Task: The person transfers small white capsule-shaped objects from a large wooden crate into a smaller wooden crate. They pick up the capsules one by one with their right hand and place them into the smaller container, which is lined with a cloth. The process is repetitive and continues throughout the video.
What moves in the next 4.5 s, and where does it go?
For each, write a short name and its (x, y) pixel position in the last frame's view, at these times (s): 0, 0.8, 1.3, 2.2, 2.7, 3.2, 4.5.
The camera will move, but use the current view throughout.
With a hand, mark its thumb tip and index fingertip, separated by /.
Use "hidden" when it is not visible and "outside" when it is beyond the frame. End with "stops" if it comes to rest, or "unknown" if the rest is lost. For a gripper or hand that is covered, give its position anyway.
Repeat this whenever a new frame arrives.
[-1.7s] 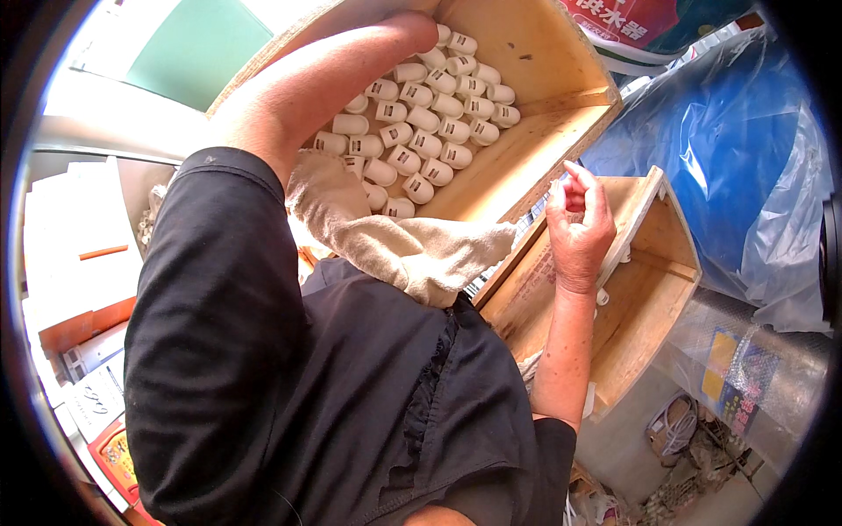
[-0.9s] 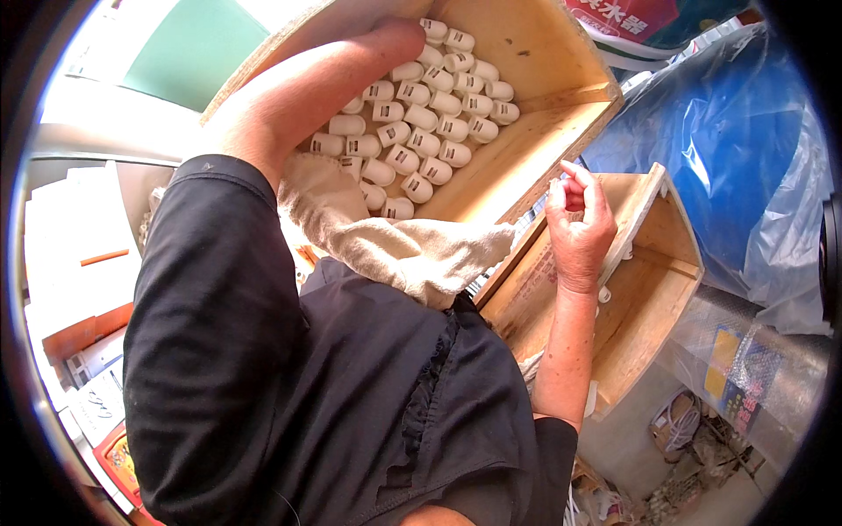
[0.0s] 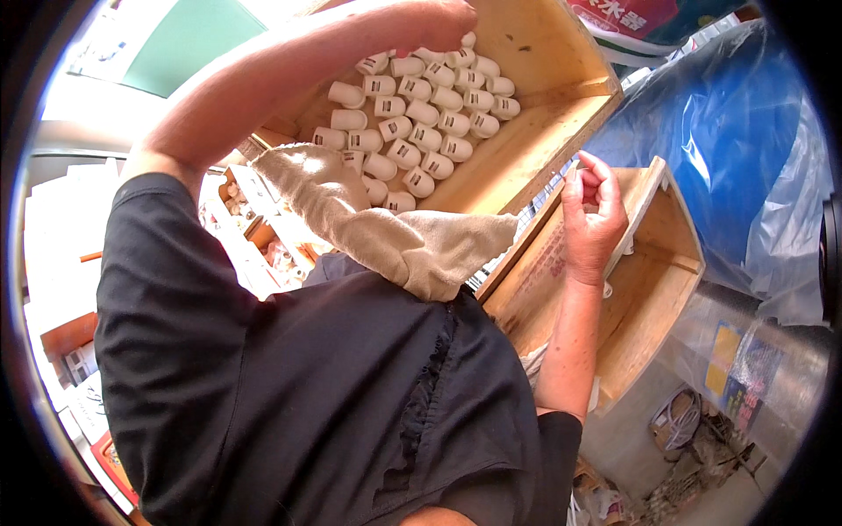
white plastic pipe elbow: hidden hidden hidden (578, 200) (573, 174) (447, 86) (312, 123)
left hand: (453, 48)/(443, 42) (477, 158)/(465, 140) (504, 61)/(487, 50) (587, 183)/(558, 209) (581, 172)/(568, 177) (437, 87)/(436, 66) (355, 96)/(353, 92)
right hand: (574, 174)/(582, 156) (609, 282)/(617, 280) (597, 272)/(606, 266) (556, 202)/(589, 185) (548, 200)/(588, 185) (555, 209)/(586, 184) (552, 211)/(570, 184)

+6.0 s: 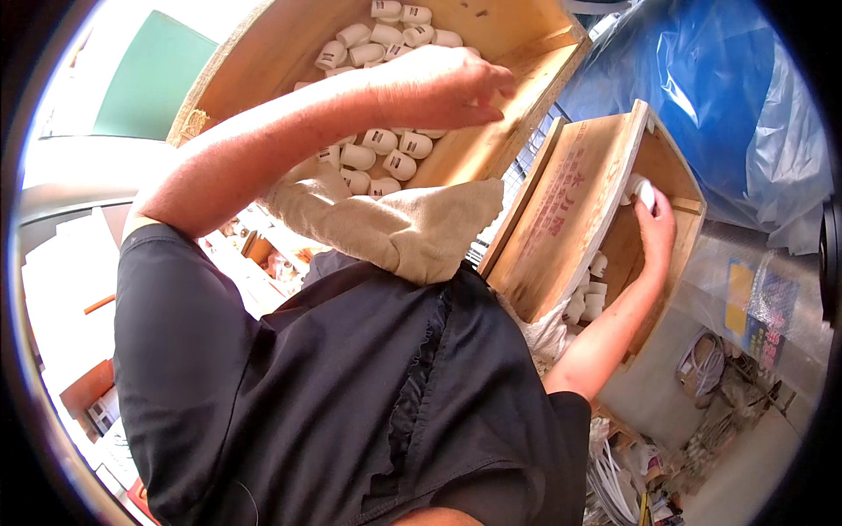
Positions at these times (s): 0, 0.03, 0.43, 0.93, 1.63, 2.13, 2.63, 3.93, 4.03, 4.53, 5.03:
white plastic pipe elbow: (642, 192) (645, 186) (591, 166) (542, 143) (485, 49) (484, 57) (491, 57) hidden hidden (489, 54) (489, 54)
white plastic pipe elbow: hidden hidden hidden hidden hidden hidden (599, 265) (672, 206) (670, 185) (606, 157) (559, 55)
left hand: (494, 114)/(500, 94) (503, 124)/(511, 98) (525, 177)/(565, 128) (512, 157)/(543, 117) (484, 62)/(478, 46) (474, 68)/(481, 44) (466, 70)/(470, 55) (589, 103)/(605, 87) (600, 134)/(631, 105) (586, 176)/(611, 146) (560, 70)/(561, 46)
right hand: (634, 200)/(642, 191) (637, 196)/(647, 185) (598, 191)/(616, 164) (570, 170)/(587, 143) (583, 167)/(594, 150) (588, 167)/(596, 150) (661, 231)/(661, 231) (666, 210)/(681, 205) (665, 199)/(684, 184) (604, 168)/(631, 146) (647, 180)/(659, 163)

